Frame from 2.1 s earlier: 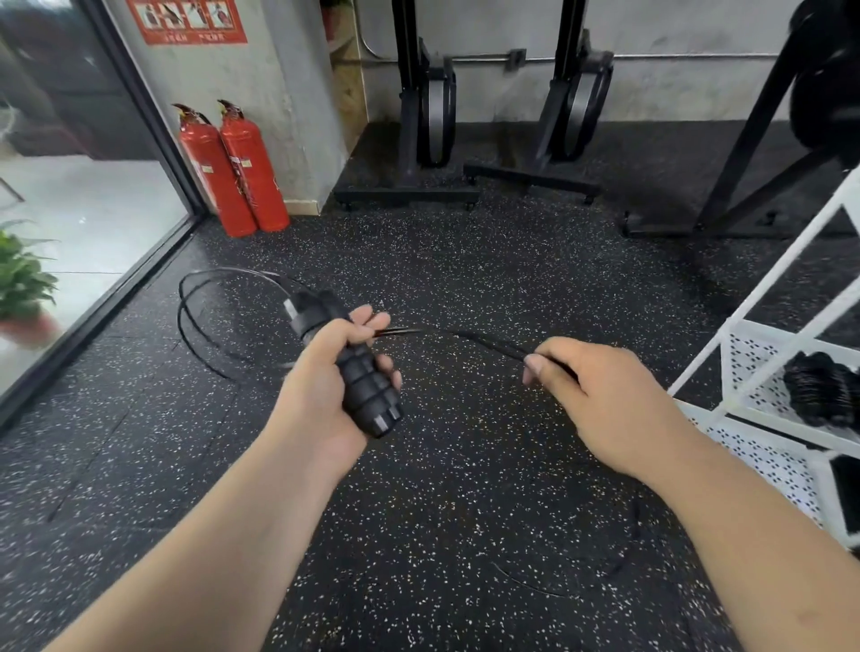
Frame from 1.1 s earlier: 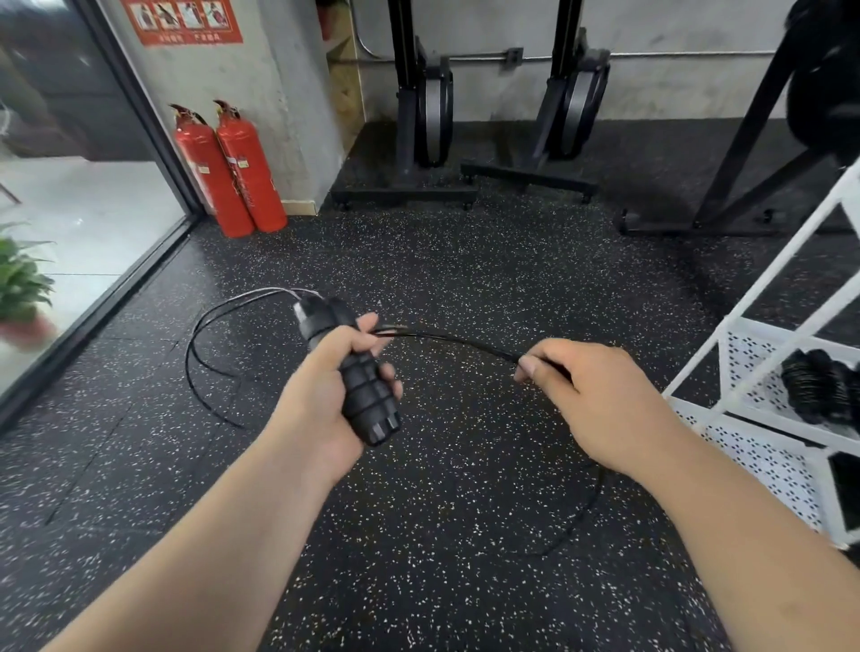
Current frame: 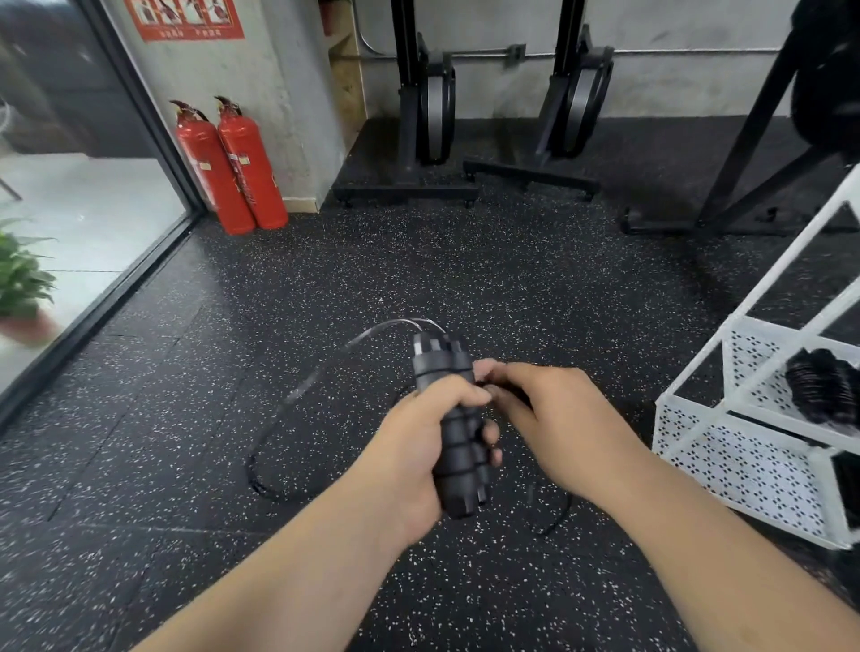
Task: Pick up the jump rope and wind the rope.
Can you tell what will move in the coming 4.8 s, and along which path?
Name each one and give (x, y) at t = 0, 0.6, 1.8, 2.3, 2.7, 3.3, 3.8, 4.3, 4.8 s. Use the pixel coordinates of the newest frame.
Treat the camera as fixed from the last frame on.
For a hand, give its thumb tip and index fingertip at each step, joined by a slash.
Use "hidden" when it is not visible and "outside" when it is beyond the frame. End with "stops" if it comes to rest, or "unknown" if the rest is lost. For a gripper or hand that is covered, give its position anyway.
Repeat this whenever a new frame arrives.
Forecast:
black jump rope: (453, 423) (371, 390) (426, 365) (428, 394) (406, 397) (409, 396) (483, 382) (485, 416) (481, 415)
left hand: (497, 405)/(506, 372) (405, 390)/(399, 369) (473, 376)/(447, 358) (437, 323)/(452, 352) (427, 357)/(424, 359) (405, 340)/(433, 361) (476, 407)/(454, 332) (490, 433)/(456, 387) (500, 437)/(453, 401)
right hand: (490, 387)/(474, 386) (539, 353)/(537, 374) (520, 335)/(496, 336) (469, 379)/(443, 355) (453, 400)/(427, 372) (421, 424)/(419, 367) (508, 366)/(503, 388) (488, 369)/(475, 425) (494, 359)/(485, 424)

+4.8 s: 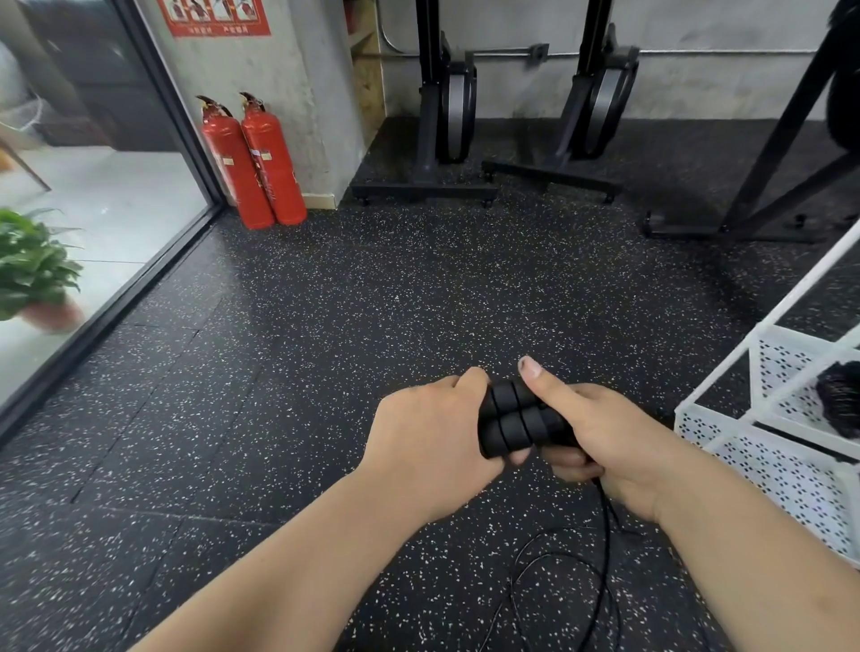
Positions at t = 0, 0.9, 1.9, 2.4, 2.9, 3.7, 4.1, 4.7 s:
black jump rope: (508, 417) (414, 380) (535, 448) (524, 417) (472, 391) (432, 404) (514, 460) (552, 445)
left hand: (526, 439)/(478, 402) (411, 396)/(386, 378) (543, 475)/(511, 424) (556, 448)/(521, 422) (473, 406)/(444, 377) (420, 425)/(401, 397) (479, 469)/(480, 429) (571, 486)/(539, 431)
right hand: (523, 360)/(511, 426) (476, 429)/(485, 439) (546, 383)/(538, 389) (546, 362)/(533, 385) (492, 384)/(479, 438) (485, 461)/(488, 465) (530, 392)/(526, 408) (564, 374)/(552, 395)

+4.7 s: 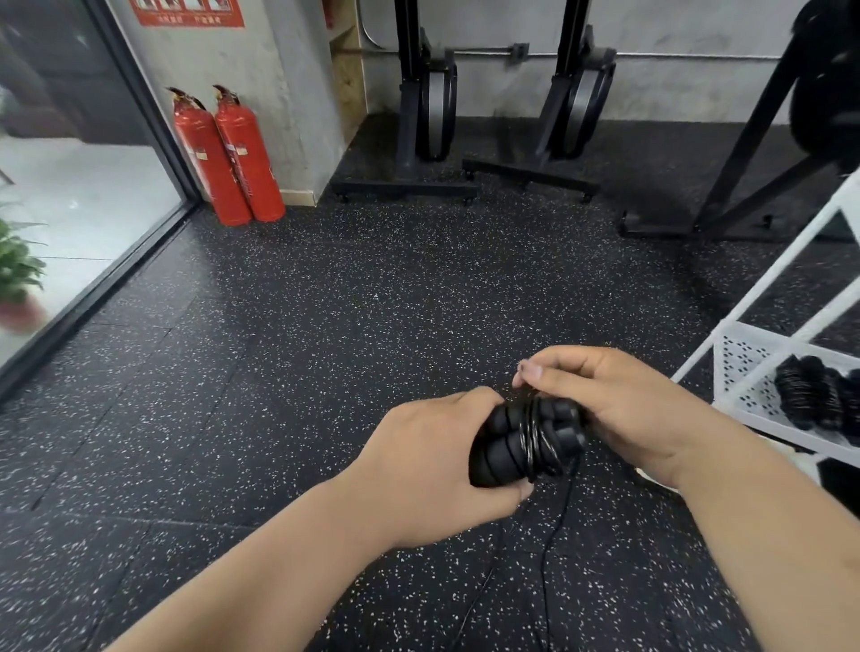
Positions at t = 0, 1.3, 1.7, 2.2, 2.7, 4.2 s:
black jump rope: (512, 441) (454, 444) (488, 467) (493, 394) (430, 366) (498, 460)
left hand: (529, 481)/(500, 427) (446, 462)/(447, 418) (470, 487)/(484, 444) (508, 446)/(495, 373) (451, 405)/(425, 369) (467, 475)/(491, 424)
right hand: (522, 370)/(513, 391) (475, 412)/(487, 406) (505, 422)/(517, 424) (516, 380)/(498, 403) (472, 408)/(483, 450) (504, 419)/(505, 410)

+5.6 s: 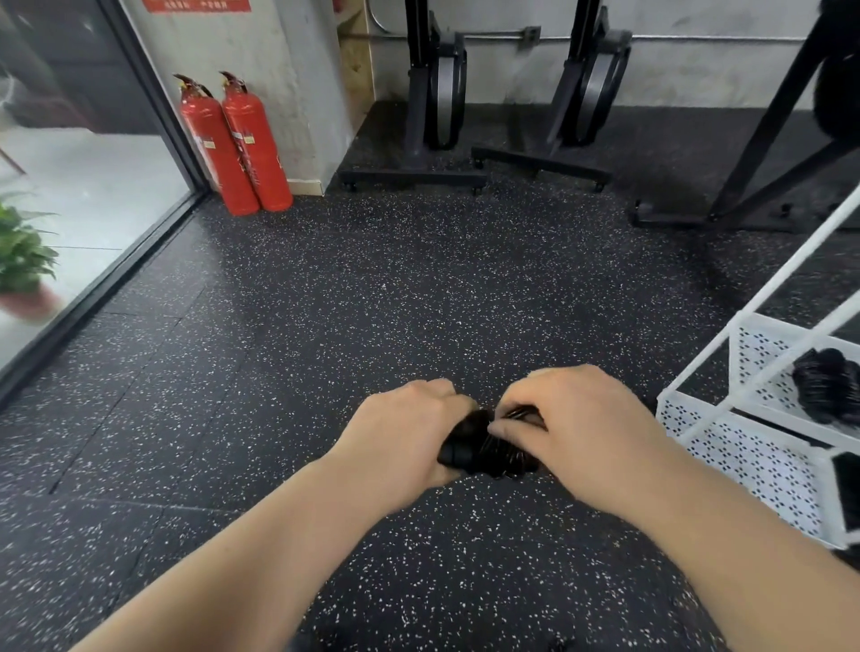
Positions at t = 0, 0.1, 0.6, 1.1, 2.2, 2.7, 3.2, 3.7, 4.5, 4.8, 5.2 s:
black jump rope: (480, 446) (492, 452) (508, 458) (470, 340) (463, 421) (495, 464) (505, 347) (442, 369) (500, 445) (479, 441) (474, 435)
left hand: (466, 461)/(476, 417) (473, 464)/(482, 421) (492, 476)/(511, 424) (483, 388)/(472, 347) (444, 444)/(457, 397) (453, 453)/(507, 415) (492, 417)/(490, 358) (458, 385)/(422, 357) (484, 466)/(499, 406) (473, 441)/(453, 416) (474, 400)/(442, 407)
right hand: (486, 418)/(496, 417) (498, 421)/(505, 421) (516, 416)/(518, 405) (494, 382)/(483, 413) (485, 414)/(497, 412) (504, 432)/(514, 421) (520, 373)/(523, 409) (481, 422)/(491, 434) (502, 433)/(520, 409) (502, 426)/(520, 414) (477, 422)/(498, 421)

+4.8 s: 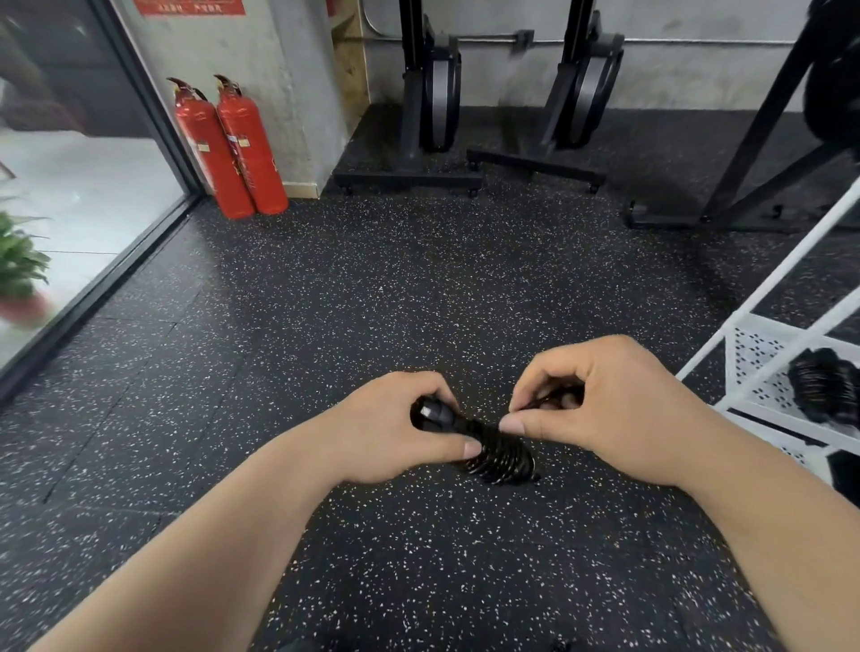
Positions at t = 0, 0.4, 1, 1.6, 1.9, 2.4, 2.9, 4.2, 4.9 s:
black jump rope: (481, 445) (476, 439) (532, 439) (497, 365) (480, 382) (447, 400) (440, 387) (448, 379) (466, 384)
left hand: (475, 445)/(454, 420) (475, 403)/(443, 411) (513, 458)/(515, 402) (478, 355)/(452, 311) (449, 349)/(481, 354) (433, 309)/(473, 343) (417, 296)/(497, 360) (428, 320)/(477, 344) (456, 330)/(482, 364)
right hand: (505, 430)/(523, 418) (480, 427)/(501, 425) (522, 384)/(537, 386) (528, 319)/(540, 310) (494, 340)/(506, 338) (441, 368)/(451, 363) (457, 366)/(465, 351) (479, 350)/(484, 341) (481, 352)/(482, 338)

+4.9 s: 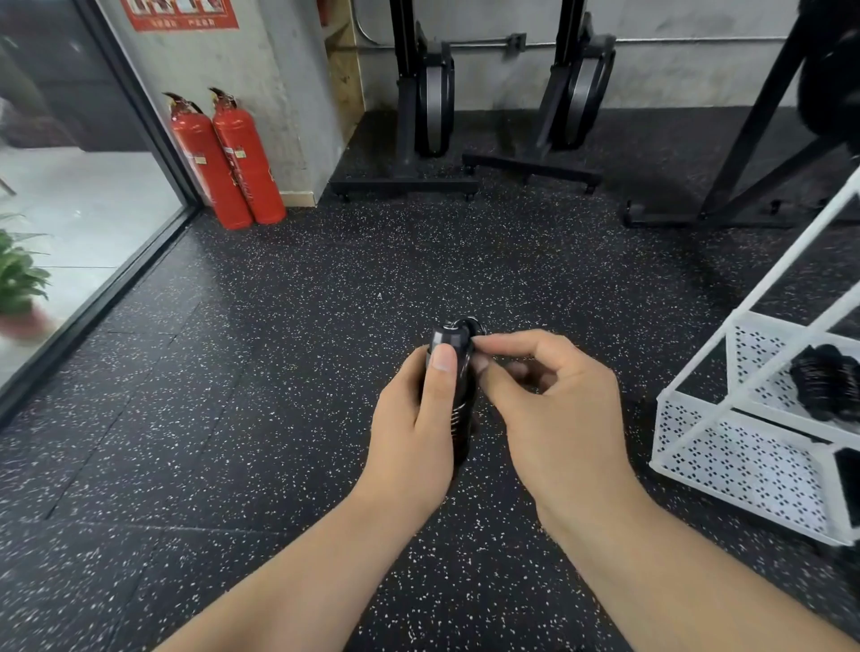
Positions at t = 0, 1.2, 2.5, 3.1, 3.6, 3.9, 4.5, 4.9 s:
black jump rope: (461, 394) (460, 405) (452, 419) (437, 404) (428, 395) (462, 401) (483, 391) (476, 385)
left hand: (448, 340)/(477, 373) (458, 353)/(482, 365) (474, 357)/(494, 401) (445, 335)/(477, 373) (455, 341)/(444, 382) (448, 325)/(489, 373) (453, 341)/(482, 335) (458, 351)/(468, 325)
right hand: (476, 362)/(476, 347) (475, 352)/(479, 329) (488, 374)/(490, 371) (472, 372)/(472, 355) (416, 408)/(409, 414) (490, 364)/(503, 365) (513, 315)/(482, 343) (516, 312)/(455, 340)

